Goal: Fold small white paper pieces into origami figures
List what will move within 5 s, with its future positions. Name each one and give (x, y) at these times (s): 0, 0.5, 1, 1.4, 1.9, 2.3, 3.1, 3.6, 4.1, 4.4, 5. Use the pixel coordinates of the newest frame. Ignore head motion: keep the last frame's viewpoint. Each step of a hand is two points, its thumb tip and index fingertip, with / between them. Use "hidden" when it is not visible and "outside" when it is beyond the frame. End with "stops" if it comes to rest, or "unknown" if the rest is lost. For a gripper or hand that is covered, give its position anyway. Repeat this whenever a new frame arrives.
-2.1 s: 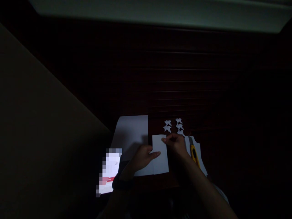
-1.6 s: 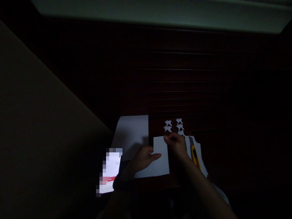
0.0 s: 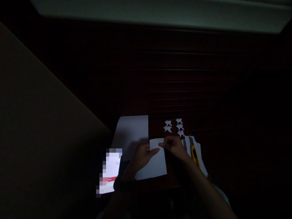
white paper piece: (155, 162) (156, 166) (155, 167) (154, 164) (154, 160) (153, 155) (158, 155) (158, 156) (159, 157) (158, 155) (154, 150)
left hand: (159, 149)/(160, 150) (161, 153)/(160, 155) (161, 154)/(162, 154) (159, 150)/(160, 152) (157, 148)/(158, 148) (155, 145)/(155, 147) (154, 146)/(155, 142) (154, 148)/(157, 150) (154, 148)/(156, 150) (153, 147)/(156, 149) (146, 143)/(148, 144)
right hand: (161, 143)/(164, 146) (163, 140)/(165, 146) (169, 135)/(169, 141) (161, 143)/(162, 145) (164, 139)/(162, 140) (160, 144)/(160, 147) (161, 145)/(159, 144) (161, 148)/(156, 148) (161, 149)/(155, 149) (163, 148)/(158, 149) (169, 144)/(166, 145)

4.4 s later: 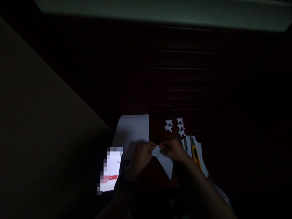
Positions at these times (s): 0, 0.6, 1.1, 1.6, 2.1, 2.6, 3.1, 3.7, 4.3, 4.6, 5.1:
white paper piece: (159, 155) (155, 149) (156, 148) (160, 153) (163, 147) (158, 155) (159, 156) (156, 153) (156, 153) (159, 153) (163, 151)
left hand: (154, 146)/(157, 148) (147, 142)/(149, 143) (149, 142)/(152, 144) (155, 149)/(158, 153) (144, 145)/(146, 147) (154, 148)/(156, 151) (156, 149)/(158, 152) (151, 147)/(152, 149) (152, 146)/(152, 147) (154, 147)/(152, 149) (151, 149)/(148, 151)
right hand: (164, 148)/(158, 148) (170, 143)/(167, 145) (166, 139)/(164, 139) (163, 143)/(162, 145) (171, 138)/(171, 140) (164, 146)/(163, 146) (161, 149)/(162, 150) (166, 145)/(167, 145) (161, 145)/(162, 146) (164, 143)/(164, 144) (169, 140)/(170, 141)

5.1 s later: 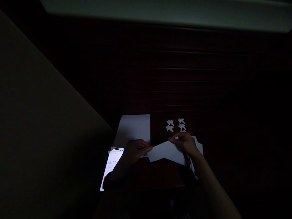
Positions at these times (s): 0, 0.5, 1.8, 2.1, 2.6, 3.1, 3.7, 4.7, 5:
white paper piece: (165, 150) (162, 150) (159, 158) (157, 155) (157, 152) (161, 152) (166, 145) (160, 155) (159, 156)
left hand: (152, 148)/(149, 150) (152, 143)/(152, 140) (159, 149)/(158, 151) (153, 146)/(153, 148) (152, 144)/(151, 146) (156, 147)/(155, 149) (145, 142)/(144, 145) (157, 147)/(159, 148) (156, 149)/(160, 150)
right hand: (170, 139)/(171, 141) (168, 139)/(169, 141) (163, 151)/(165, 149) (168, 147)/(170, 146) (163, 144)/(164, 144) (165, 143)/(165, 144) (175, 136)/(176, 136) (163, 146)/(162, 147) (166, 148)/(163, 149)

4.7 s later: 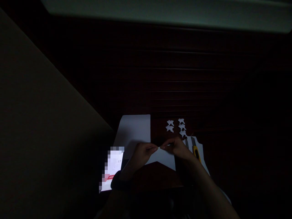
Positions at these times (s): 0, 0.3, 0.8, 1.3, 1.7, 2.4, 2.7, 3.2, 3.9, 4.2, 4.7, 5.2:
white paper piece: (159, 155) (159, 157) (153, 155) (158, 158) (164, 169) (157, 172) (161, 174) (161, 170) (165, 170) (160, 167) (159, 168) (157, 169)
yellow utility knife: (196, 151) (196, 151) (196, 151) (196, 151) (234, 216) outside outside outside outside outside hidden hidden
left hand: (157, 148)/(159, 149) (156, 149)/(159, 150) (149, 148)/(150, 149) (147, 159)/(151, 150) (156, 187)/(159, 166) (152, 183)/(151, 171) (156, 184)/(155, 173) (157, 183)/(157, 172) (159, 185)/(162, 178) (157, 181)/(159, 174) (164, 186)/(166, 179) (167, 190)/(167, 183)
right hand: (163, 147)/(162, 148) (165, 148)/(163, 150) (173, 149)/(171, 153) (199, 153)/(203, 150) (204, 170)/(207, 165) (183, 206)/(181, 185) (181, 208)/(176, 188) (185, 209)/(181, 189) (184, 213)/(179, 193) (183, 217)/(178, 196) outside/(183, 201) outside/(182, 200)

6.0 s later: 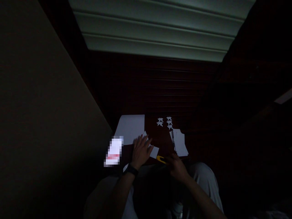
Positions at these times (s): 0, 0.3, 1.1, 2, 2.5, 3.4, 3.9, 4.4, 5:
white paper piece: (150, 148) (150, 149) (150, 150) (151, 151) (153, 152) stops
yellow utility knife: (161, 159) (161, 162) (160, 164) (160, 167) (162, 167) (163, 167) (162, 168) (162, 168) (165, 168)
right hand: (171, 166)/(164, 158) (170, 170)/(164, 160) (166, 171)/(162, 160) (166, 175)/(163, 164) (169, 175)/(165, 164) (170, 174)/(166, 164) (169, 175)/(165, 165) (169, 175)/(164, 166) (172, 176)/(167, 166)

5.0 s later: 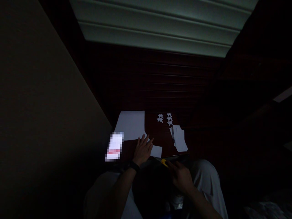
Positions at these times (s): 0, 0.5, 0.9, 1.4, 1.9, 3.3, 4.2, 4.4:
yellow utility knife: (165, 163) (165, 161) (164, 159) (159, 159) (159, 159) (158, 162) (163, 160) (163, 159)
right hand: (172, 170)/(168, 161) (172, 168)/(168, 158) (170, 165)/(167, 156) (166, 165)/(163, 156) (165, 166)/(163, 156) (165, 168)/(162, 159) (170, 164)/(167, 155) (172, 164)/(167, 155)

